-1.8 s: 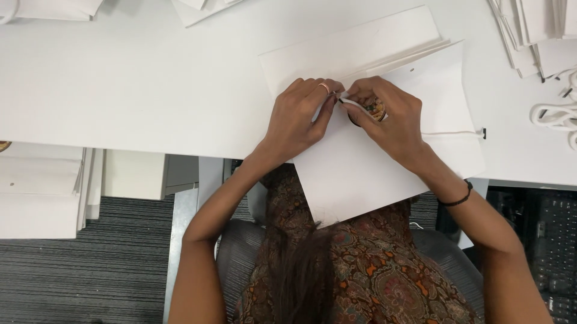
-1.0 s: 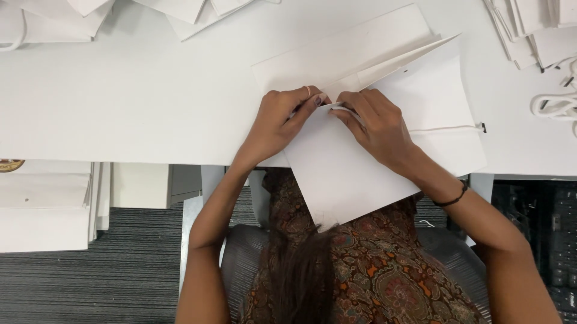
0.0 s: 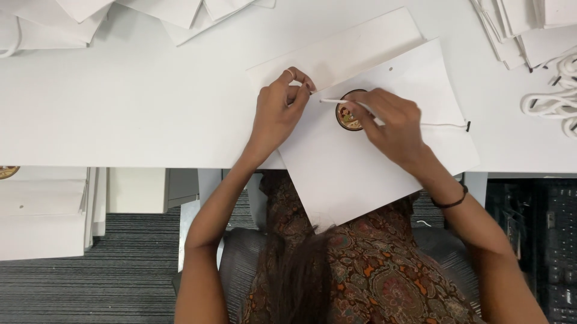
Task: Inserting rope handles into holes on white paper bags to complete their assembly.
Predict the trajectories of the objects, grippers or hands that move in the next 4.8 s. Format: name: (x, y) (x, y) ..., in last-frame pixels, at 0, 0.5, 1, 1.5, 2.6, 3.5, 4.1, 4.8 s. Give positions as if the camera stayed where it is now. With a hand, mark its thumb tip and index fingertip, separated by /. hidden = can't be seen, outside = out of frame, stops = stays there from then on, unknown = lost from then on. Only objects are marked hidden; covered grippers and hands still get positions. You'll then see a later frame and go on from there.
white paper bag with round logo: (365, 121) (364, 122) (365, 121) (362, 122) (362, 124) (363, 127) (363, 134) (369, 138)
white rope handle with black tips: (395, 122) (393, 126) (391, 129) (389, 131) (389, 142) (383, 148) (378, 162) (379, 165)
left hand: (307, 84)/(305, 90) (320, 91)/(317, 94) (329, 107)/(318, 94) (327, 108)/(319, 94) (329, 115)/(327, 102) (324, 120)/(333, 109) (326, 124)/(332, 114) (329, 121)/(337, 110)

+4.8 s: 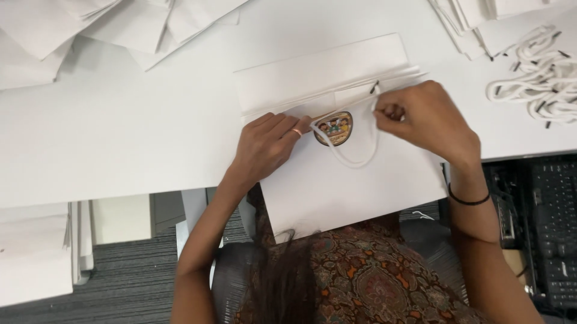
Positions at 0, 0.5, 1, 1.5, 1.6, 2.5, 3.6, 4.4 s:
white paper bag with round logo: (343, 142) (342, 148) (339, 153) (333, 150) (334, 154) (340, 133) (345, 126) (344, 128)
white rope handle with black tips: (358, 166) (359, 171) (357, 177) (350, 176) (350, 179) (349, 162) (339, 167) (333, 173)
white rope handle with black tips: hidden hidden (485, 35) (399, 52) (399, 55) (383, 56) (377, 102) (373, 98)
left hand: (302, 130)/(307, 119) (313, 133)/(306, 116) (308, 128)/(305, 116) (303, 129)/(298, 112) (303, 128)/(297, 112) (311, 154)/(319, 143) (316, 160)/(325, 154) (312, 163)/(320, 157)
right hand: (378, 119)/(381, 116) (499, 83)/(501, 73) (500, 45)/(506, 42) (433, 45)/(440, 38) (431, 51)/(437, 38) (316, 91)/(308, 78) (323, 143)/(302, 131) (319, 152)/(307, 134)

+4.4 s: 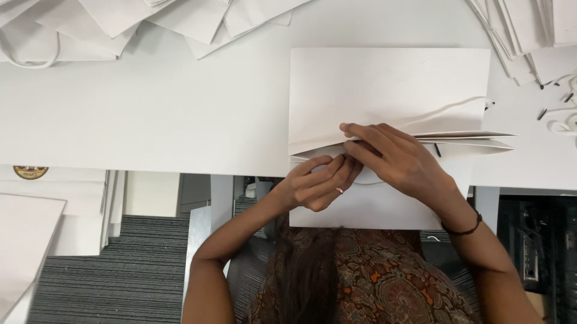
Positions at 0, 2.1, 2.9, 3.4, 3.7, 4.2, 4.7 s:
white paper bag with round logo: (388, 140) (372, 151) (376, 151) stops
white rope handle with black tips: (370, 184) (379, 190) (384, 191) (383, 192) (385, 190) stops
white rope handle with black tips: (424, 115) (429, 98) (398, 108) stops
left hand: (349, 170)/(357, 166) (340, 152)/(382, 136) (359, 173)/(376, 150) (352, 163)/(389, 145) (357, 172)/(381, 148) (357, 170)/(376, 163) (355, 164)/(378, 157)
right hand: (359, 161)/(350, 141) (542, 64)/(536, 57) (432, 115)/(429, 108) (438, 133)/(425, 131) (449, 137)/(427, 129) (436, 152)/(426, 141) (442, 133)/(431, 126)

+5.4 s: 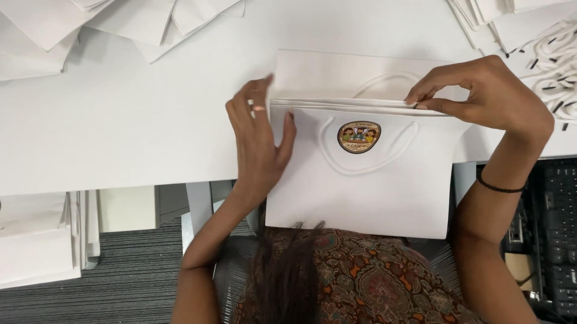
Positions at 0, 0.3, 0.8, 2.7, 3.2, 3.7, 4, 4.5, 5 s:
white paper bag with round logo: (362, 146) (367, 145) (305, 103) (467, 42) (363, 100) (358, 101) (361, 96) (360, 100) (363, 110)
white rope handle with black tips: (361, 172) (363, 169) (334, 129) hidden hidden hidden hidden hidden hidden
white paper bag with round logo: hidden hidden hidden (467, 42) (363, 100) (358, 101) (361, 96) (360, 100) (363, 110)
white rope handle with black tips: hidden hidden hidden hidden (531, 98) (521, 55) (423, 108) (404, 108) (402, 127)
left hand: (291, 117)/(279, 81) (299, 120)/(250, 78) (209, 74)/(215, 73) (288, 102)/(268, 74) (321, 132)/(320, 115) (316, 131)/(311, 103) (331, 138)/(328, 123) (335, 143)/(335, 135) (324, 147)/(323, 149)
right hand: (422, 109)/(413, 98) (430, 100)/(419, 88) (455, 82)/(450, 63) outside (514, 87)/(510, 78) (491, 51)/(499, 47) (357, 139)/(350, 131) (346, 135)/(345, 126) (469, 100)/(470, 75)

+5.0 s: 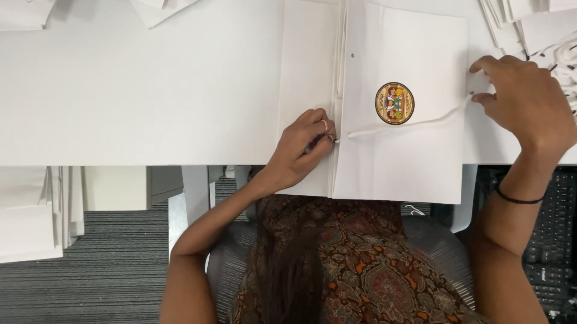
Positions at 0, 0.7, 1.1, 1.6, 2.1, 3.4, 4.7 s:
white paper bag with round logo: (374, 103) (370, 103) (371, 103) (302, 107) (326, 125) (335, 130) (331, 141)
white paper bag with round logo: (374, 103) (370, 103) (371, 103) (302, 107) (326, 125) (335, 130) (331, 141)
white rope handle with black tips: (415, 124) (411, 122) (408, 116) (419, 106) (428, 98) (364, 169) (337, 164)
left hand: (329, 140)/(327, 143) (332, 127)/(332, 120) (341, 136)/(329, 131) (250, 97)/(264, 85) (276, 104)/(289, 87) (320, 150)/(313, 150) (302, 116)/(299, 92)
right hand: (479, 101)/(483, 74) (470, 96)/(469, 80) (452, 68)/(455, 60) unknown

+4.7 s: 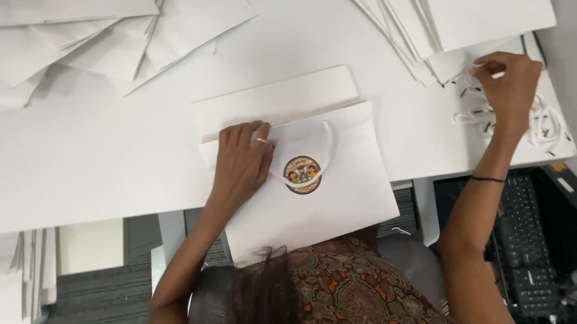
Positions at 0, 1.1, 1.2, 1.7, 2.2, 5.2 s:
white paper bag with round logo: (298, 164) (308, 157) (309, 158) (307, 158) (305, 158) (314, 161)
white paper bag with round logo: (298, 164) (308, 157) (309, 158) (307, 158) (305, 158) (314, 161)
white rope handle with black tips: (307, 184) (326, 206) (326, 207) (324, 206) (322, 207) (331, 205)
white rope handle with black tips: (478, 81) (419, 58) (405, 49) (345, 93) (343, 96) hidden
white rope handle with black tips: hidden (425, 69) (424, 72) (398, 73) stops
left hand: (269, 145)/(263, 125) (303, 185)/(304, 179) (303, 186)/(304, 179) (302, 185)/(304, 178) (302, 184)/(303, 177) (300, 184)/(299, 173)
right hand: (479, 71)/(479, 64) (390, 68)/(388, 67) (374, 76)/(371, 76) (301, 139)/(290, 137) (301, 150)/(286, 150) unknown

